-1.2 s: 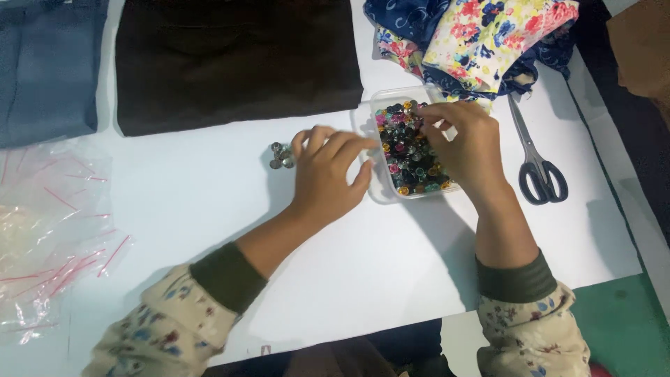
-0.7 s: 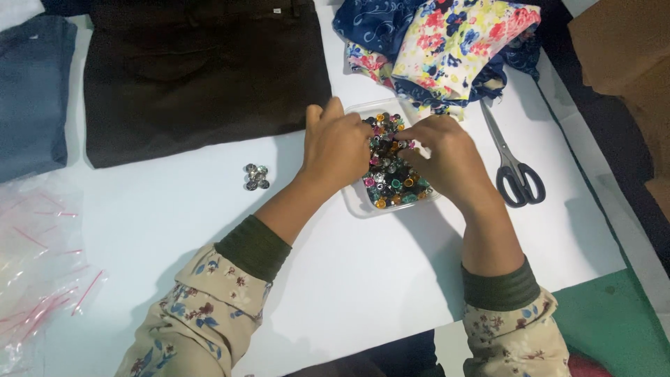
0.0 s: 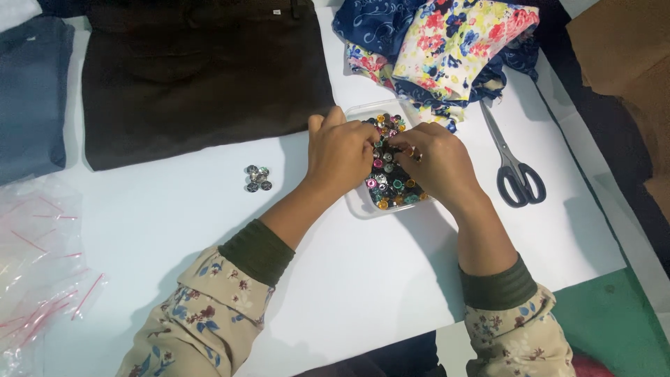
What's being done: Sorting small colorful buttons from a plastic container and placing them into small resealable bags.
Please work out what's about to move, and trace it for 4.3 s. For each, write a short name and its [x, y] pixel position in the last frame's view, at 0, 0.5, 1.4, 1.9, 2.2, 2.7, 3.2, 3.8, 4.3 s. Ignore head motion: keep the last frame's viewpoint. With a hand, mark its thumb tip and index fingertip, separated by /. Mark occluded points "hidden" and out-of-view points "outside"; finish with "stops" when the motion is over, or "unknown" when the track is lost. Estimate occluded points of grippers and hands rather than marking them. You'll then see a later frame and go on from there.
dark metallic button: hidden hidden hidden hidden [347, 169] [353, 174] [315, 198] [251, 205] [250, 206]
left hand: [368, 146]/[374, 143] [365, 128]/[364, 120] [368, 132]/[366, 126] [363, 165]/[359, 153] [348, 168]/[342, 158] [353, 173]/[349, 165] [311, 196]/[304, 184] [250, 205]/[240, 191] [239, 197]/[235, 184]
right hand: [401, 159]/[394, 142] [380, 150]/[376, 136] [380, 159]/[379, 151] [379, 179]/[372, 171] [380, 167]/[374, 160] [379, 173]/[374, 166] [376, 155]/[376, 154] [262, 196]/[264, 196] [267, 190]/[271, 188]

